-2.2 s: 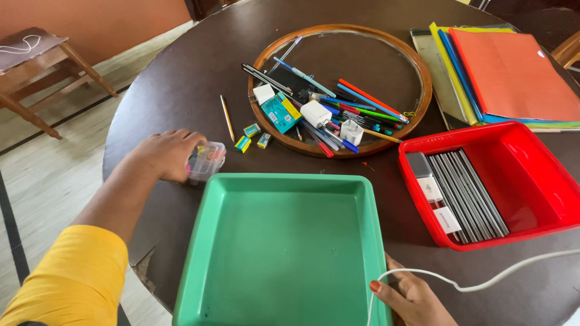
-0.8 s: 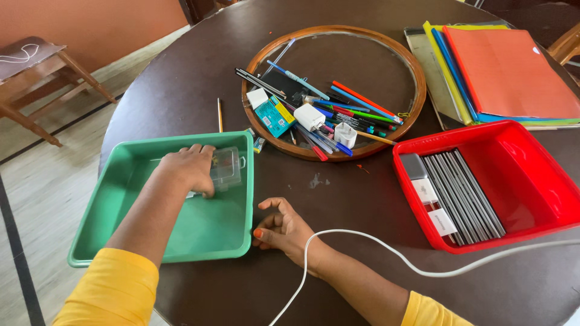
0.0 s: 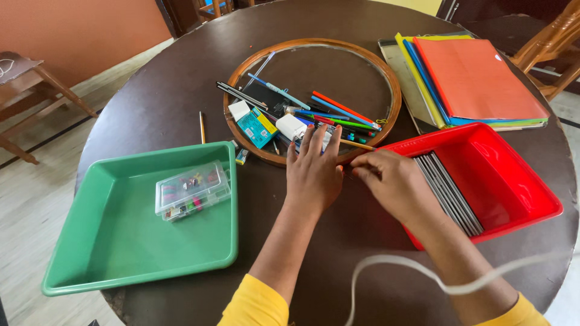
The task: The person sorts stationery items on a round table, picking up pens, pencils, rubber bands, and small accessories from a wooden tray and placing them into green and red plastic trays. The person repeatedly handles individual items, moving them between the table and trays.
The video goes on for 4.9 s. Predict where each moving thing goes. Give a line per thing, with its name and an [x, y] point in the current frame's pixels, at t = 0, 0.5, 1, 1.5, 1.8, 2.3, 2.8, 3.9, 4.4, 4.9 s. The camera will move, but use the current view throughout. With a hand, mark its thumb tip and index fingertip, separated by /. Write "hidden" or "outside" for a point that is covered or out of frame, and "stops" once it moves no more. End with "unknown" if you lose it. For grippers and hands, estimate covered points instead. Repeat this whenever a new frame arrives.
red and blue pencil pair: [344, 110] [344, 110] [336, 107] [339, 108] [355, 82] [356, 118] [328, 158] [310, 161] [297, 157] [283, 158]
bunch of coloured pens: [340, 127] [340, 127] [340, 127] [340, 127] [340, 127] [340, 127] [340, 127] [340, 127] [335, 130] [320, 137]
left hand: [338, 169]/[336, 128] [346, 167]/[330, 136] [344, 166]/[328, 134] [344, 168]/[329, 133] [345, 168]/[330, 133] [350, 166]/[330, 133] [335, 157]/[338, 164] [311, 144]/[316, 157] [294, 143]/[302, 142] [274, 142]/[287, 153]
right hand: [358, 173]/[356, 163] [373, 122]/[373, 117] [353, 122]/[356, 109] [355, 123]/[362, 119] [367, 101]/[371, 101] [377, 137]/[374, 136] [346, 199]/[345, 182] [368, 141]/[372, 137] [359, 136]/[361, 128] [309, 156]/[305, 119]

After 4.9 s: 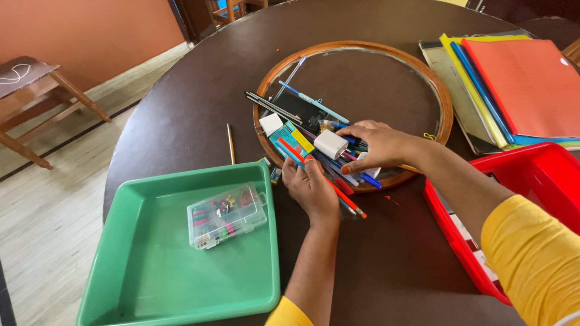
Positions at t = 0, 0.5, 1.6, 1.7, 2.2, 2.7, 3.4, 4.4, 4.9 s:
red and blue pencil pair: [320, 178] [321, 176] [300, 179] [298, 180] [305, 179] [330, 188] [344, 225] [355, 232] [360, 242]
large white charger: [330, 144] [322, 156] hidden hidden hidden hidden hidden hidden [358, 240]
white plug adapter: [369, 166] [363, 172] hidden hidden hidden [391, 277] [401, 301] stops
bunch of coloured pens: [358, 152] [355, 165] [370, 179] [371, 187] [366, 211] [384, 240] [406, 271] [421, 279] [419, 279]
left hand: [310, 160]/[323, 171] [315, 158]/[327, 170] [283, 163]/[298, 161] [284, 163]/[297, 162] [292, 162]/[308, 164] [322, 169]/[333, 180] [344, 207]/[345, 218] [365, 215]/[357, 225] [376, 231]/[376, 241]
right hand: [346, 174]/[339, 131] [354, 192]/[341, 159] [351, 201]/[332, 183] [349, 200]/[333, 184] [358, 235]/[346, 192] [373, 253]/[376, 218] [411, 247]/[401, 223] [446, 306]/[447, 285] [440, 311]/[434, 293]

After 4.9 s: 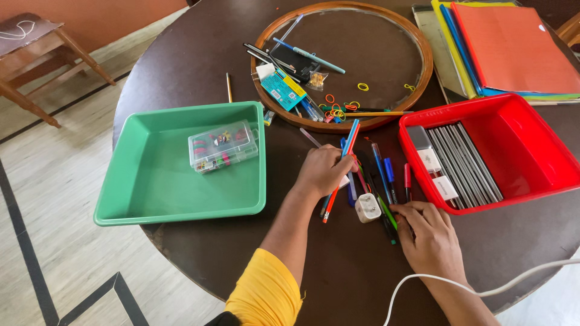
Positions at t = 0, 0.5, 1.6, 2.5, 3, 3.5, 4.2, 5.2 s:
red and blue pencil pair: [339, 170] [335, 160] [316, 150] [313, 148] stops
bunch of coloured pens: [382, 192] [383, 189] [388, 207] stops
orange-yellow pencil: [374, 114] [374, 114] [348, 124] [341, 163] [361, 188] stops
teal and yellow box: [284, 90] [284, 90] [284, 90] [284, 90] [283, 90] [291, 92] [319, 114] [330, 167]
grey striped pencil: hidden hidden hidden hidden hidden hidden [299, 99] [311, 126]
left hand: [352, 158]/[353, 170] [344, 145]/[342, 151] [311, 131]/[322, 135] [307, 129]/[317, 132] [305, 127]/[313, 129] stops
right hand: [398, 220]/[395, 207] [387, 228]/[388, 203] [359, 127]/[353, 113] [350, 158]/[341, 144] [287, 109]/[290, 78] [302, 117]/[296, 87] [336, 128]/[325, 104] [352, 164]/[335, 155]

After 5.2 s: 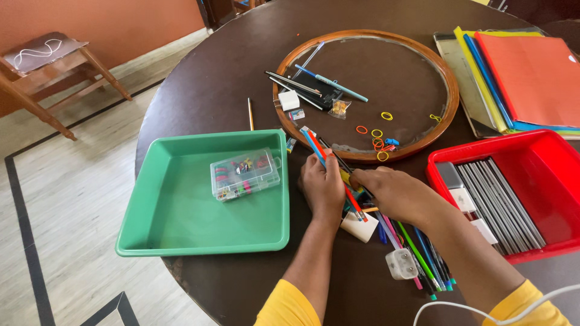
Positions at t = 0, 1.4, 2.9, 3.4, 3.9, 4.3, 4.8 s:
grey striped pencil: [333, 154] outside [514, 191] [514, 196] [515, 197] [519, 196] hidden
left hand: [330, 156]/[334, 156] [335, 161]/[340, 166] [336, 161]/[342, 170] [336, 161]/[341, 170] [336, 160]/[342, 170] [335, 159]/[340, 165] [334, 159]/[336, 169]
right hand: [378, 195]/[359, 184] outside/[572, 198] [539, 201]/[525, 190] [535, 203]/[527, 198] [529, 204]/[523, 192] [538, 187]/[530, 181] [411, 201]/[407, 189]

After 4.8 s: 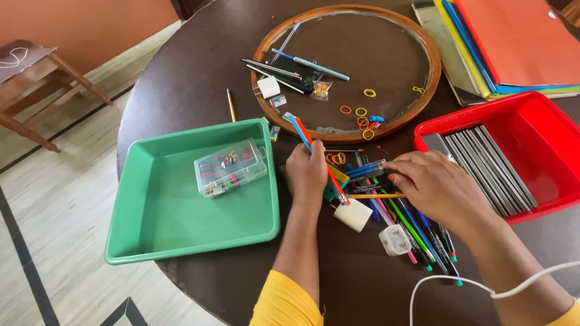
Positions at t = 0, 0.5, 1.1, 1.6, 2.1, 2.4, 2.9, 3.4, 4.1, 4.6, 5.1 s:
red and blue pencil pair: [319, 160] [318, 156] [309, 150] [343, 158] [375, 163] [369, 169] [379, 175] [356, 178] [368, 176] stops
light blue pen: [311, 65] [311, 65] [311, 65] [311, 65] [311, 65] [311, 65] [311, 65] [311, 65] [311, 65] [311, 65] [283, 58]
left hand: [317, 142]/[320, 152] [314, 138]/[321, 145] [304, 135]/[319, 144] [304, 134]/[271, 121] [345, 148]/[339, 152] [335, 149]/[323, 158] [332, 148]/[325, 149] [316, 138]/[312, 139] [296, 127]/[291, 124] [302, 128]/[295, 125] [305, 129]/[296, 126]
right hand: [394, 176]/[390, 165] [345, 175]/[343, 169] [330, 186]/[328, 166] [361, 178]/[362, 166] [418, 175]/[407, 167] [417, 186]/[403, 174] [422, 190]/[415, 176] [393, 199]/[392, 189] [354, 115]/[350, 105] [375, 60]/[389, 47] [276, 68]/[285, 46]

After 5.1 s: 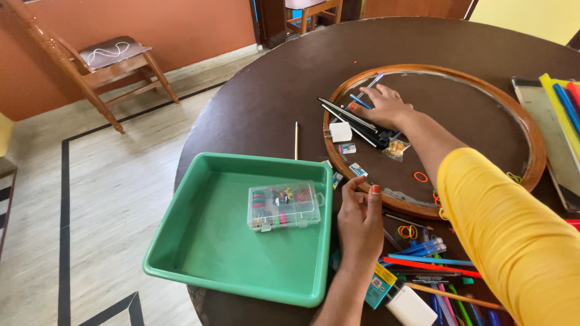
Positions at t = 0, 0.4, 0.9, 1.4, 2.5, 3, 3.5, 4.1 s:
red plastic tray: [571, 225] [571, 225] [571, 225] [571, 225] [571, 225] [571, 225] outside outside
grey striped pencil: [347, 113] [341, 115] [369, 139] [387, 139] outside outside outside outside
small white charger: [341, 131] [351, 142] [390, 169] [397, 172] stops
flat black case: [373, 129] [380, 143] [422, 176] [436, 166] stops
light blue pen: [362, 103] hidden hidden hidden [449, 155] stops
left hand: [377, 188]/[364, 180] [377, 189]/[364, 180] [382, 188]/[365, 178] [385, 189]/[366, 176] [390, 206]/[370, 188] [401, 210]/[379, 187] stops
right hand: [351, 110]/[362, 89] [341, 132]/[345, 112] [379, 152]/[379, 138] [388, 148]/[393, 143] outside outside outside outside

